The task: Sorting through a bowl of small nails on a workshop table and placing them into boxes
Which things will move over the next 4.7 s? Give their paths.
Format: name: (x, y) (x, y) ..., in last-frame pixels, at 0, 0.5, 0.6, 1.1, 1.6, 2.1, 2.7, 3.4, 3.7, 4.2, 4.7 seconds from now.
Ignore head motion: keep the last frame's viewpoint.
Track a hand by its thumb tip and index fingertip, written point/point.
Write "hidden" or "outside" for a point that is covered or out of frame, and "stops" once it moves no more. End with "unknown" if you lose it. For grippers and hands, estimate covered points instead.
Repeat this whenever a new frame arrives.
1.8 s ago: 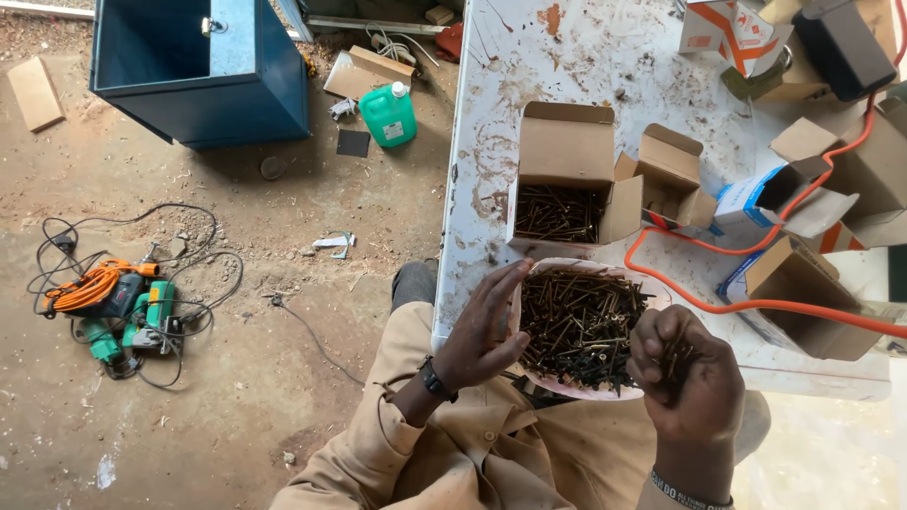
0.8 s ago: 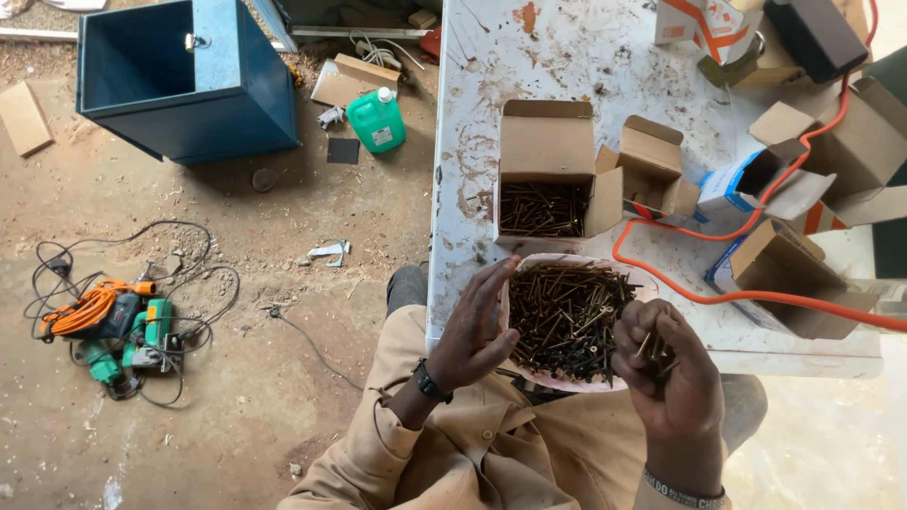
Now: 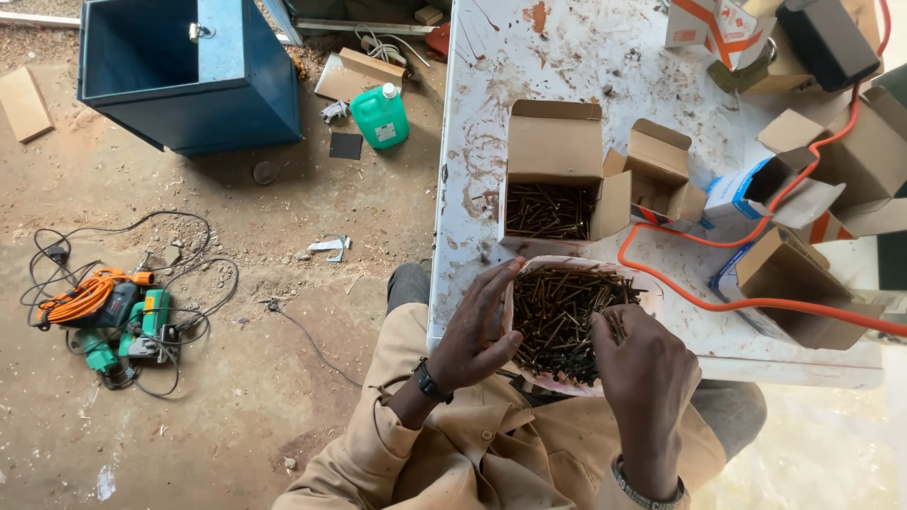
bunch of brass-coloured screws: (619, 327) (661, 344) (647, 331) (600, 320) (666, 360) hidden hidden (639, 319) (640, 326) (641, 338) hidden
right hand: (600, 318)/(609, 320) (674, 322)/(653, 326) (610, 323)/(611, 323) (566, 303)/(571, 305) (662, 332)/(662, 344) (618, 327)/(633, 333) (577, 345)/(577, 341) (595, 310)/(596, 302) (561, 306)/(567, 286) (657, 304)/(640, 315) (605, 307)/(609, 315)

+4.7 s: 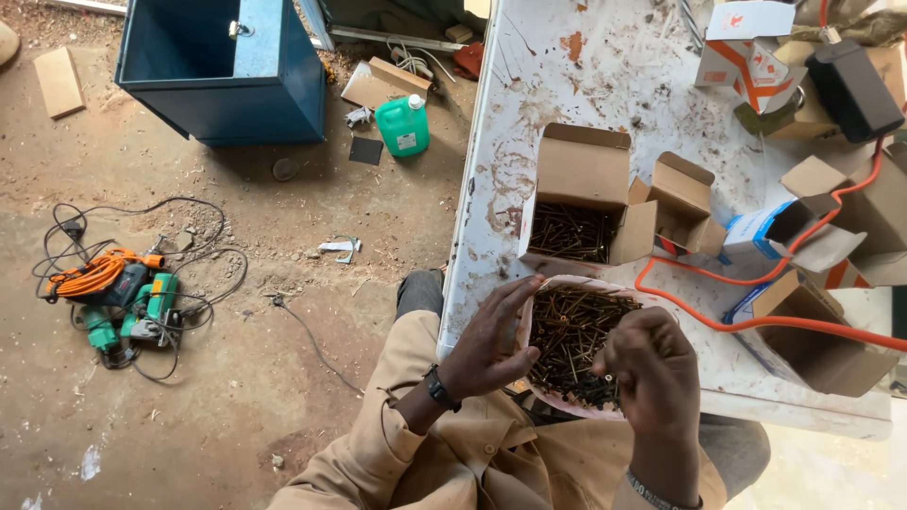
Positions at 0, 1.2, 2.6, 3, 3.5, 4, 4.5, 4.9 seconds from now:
bunch of brass-coloured screws: hidden (663, 365) (594, 208) hidden hidden hidden hidden hidden
right hand: (623, 331)/(626, 339) (677, 340)/(666, 358) (596, 210)/(585, 193) (575, 236)/(555, 206) (611, 210)/(600, 202) (570, 233)/(590, 221) (572, 237)/(588, 216) (592, 222)/(608, 229)

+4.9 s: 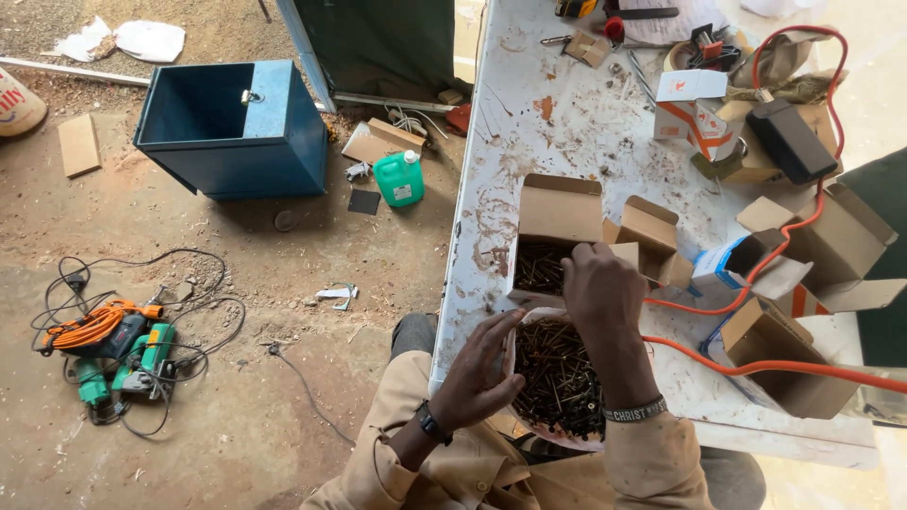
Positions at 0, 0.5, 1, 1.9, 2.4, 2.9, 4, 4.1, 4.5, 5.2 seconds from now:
bunch of brass-coloured screws: hidden hidden hidden hidden hidden hidden (586, 351) (601, 360) (607, 358) (611, 358)
left hand: (522, 375)/(522, 314) (518, 373)/(518, 314) (516, 370)/(515, 313) (511, 369)/(512, 307) (516, 367)/(516, 306) (514, 367)/(514, 306) (504, 360)/(508, 311) stops
right hand: (565, 261)/(580, 267) (546, 378)/(539, 328) (538, 404)/(527, 371) (569, 369)/(567, 348) (582, 381)/(575, 372) (593, 347)/(589, 332) (584, 355)/(581, 349) (612, 349)/(608, 351) (608, 342)/(598, 338) (588, 348)/(586, 345)

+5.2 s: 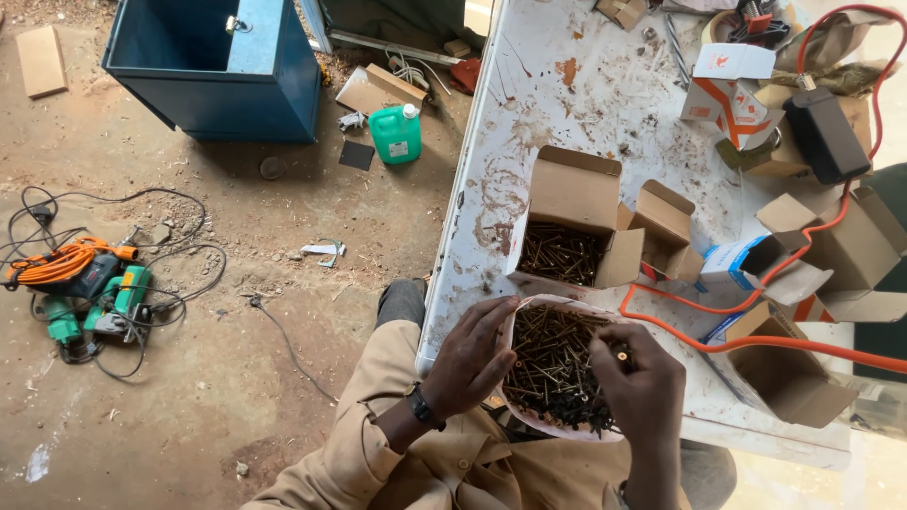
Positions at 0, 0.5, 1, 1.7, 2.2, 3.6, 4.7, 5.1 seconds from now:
bunch of brass-coloured screws: (621, 356) (614, 359) (592, 354) (644, 398) hidden (603, 347) (611, 383) (621, 390)
right hand: (598, 343)/(596, 340) (584, 346)/(577, 338) (568, 347)/(565, 333) (661, 364)/(646, 376) (580, 336)/(567, 317) (584, 343)/(584, 343) (623, 356)/(598, 332) (658, 345)/(632, 380)

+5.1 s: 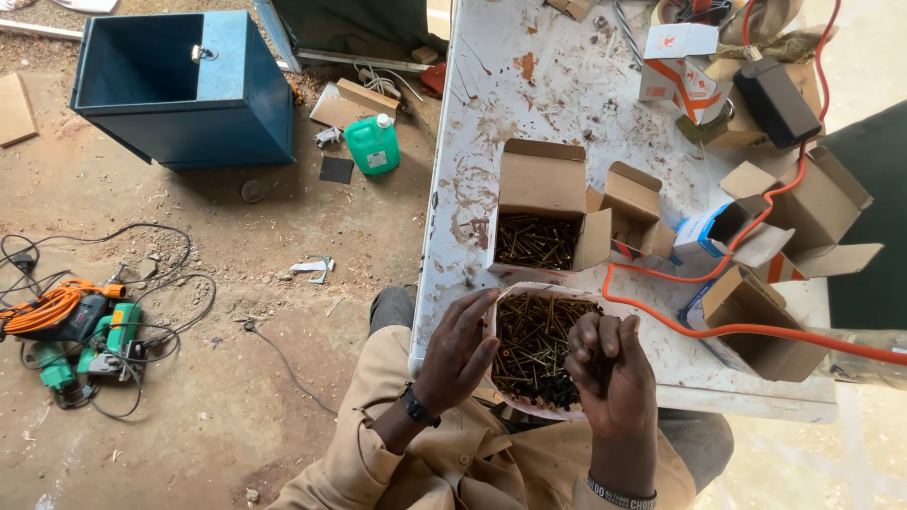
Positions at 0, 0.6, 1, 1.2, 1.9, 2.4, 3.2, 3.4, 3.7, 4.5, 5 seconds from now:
bunch of brass-coloured screws: (602, 366) (587, 352) (578, 344) (569, 347) (577, 344) (588, 336) (581, 340) (595, 348) (584, 348) (579, 351) (587, 342)
left hand: (494, 339)/(496, 294) (490, 335)/(492, 290) (491, 338)/(493, 292) (491, 340)/(492, 294) (567, 348)/(560, 344) (582, 344)/(591, 335) (556, 313)/(565, 343) (574, 329)/(573, 335) (590, 348)/(595, 340) (550, 319)/(567, 321) (584, 357)/(574, 328)
right hand: (632, 318)/(612, 355) (549, 325)/(569, 315) (554, 337)/(559, 334) (552, 342)/(557, 348) (587, 339)/(574, 348) (585, 337)/(581, 331) (616, 340)/(588, 335) (664, 336)/(585, 322) (659, 350)/(579, 302) (668, 319)/(623, 305) (646, 328)/(614, 296)

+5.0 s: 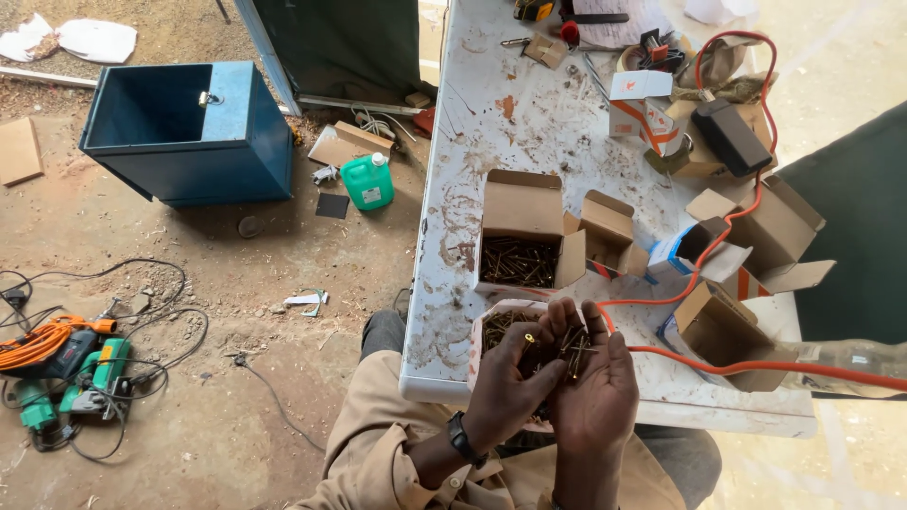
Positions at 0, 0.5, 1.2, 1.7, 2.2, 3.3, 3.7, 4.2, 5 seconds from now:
bunch of brass-coloured screws: (564, 350) (557, 357) (558, 367) (575, 366) (566, 366) (552, 363) (549, 365) (550, 361) (557, 369)
left hand: (562, 364)/(551, 337) (552, 349)/(553, 343) (528, 330)/(533, 340) (576, 389)/(570, 360) (567, 379)/(569, 352) (551, 386)/(565, 351) (553, 374)/(551, 369) (560, 362)/(557, 372) (566, 382)/(553, 382)
right hand: (617, 336)/(588, 307) (589, 344)/(568, 314) (631, 356)/(585, 324) (648, 365)/(600, 318) (627, 369)/(588, 310) (555, 362)/(551, 349) (558, 359)/(561, 360) (605, 356)/(585, 350) (583, 359)/(575, 352)

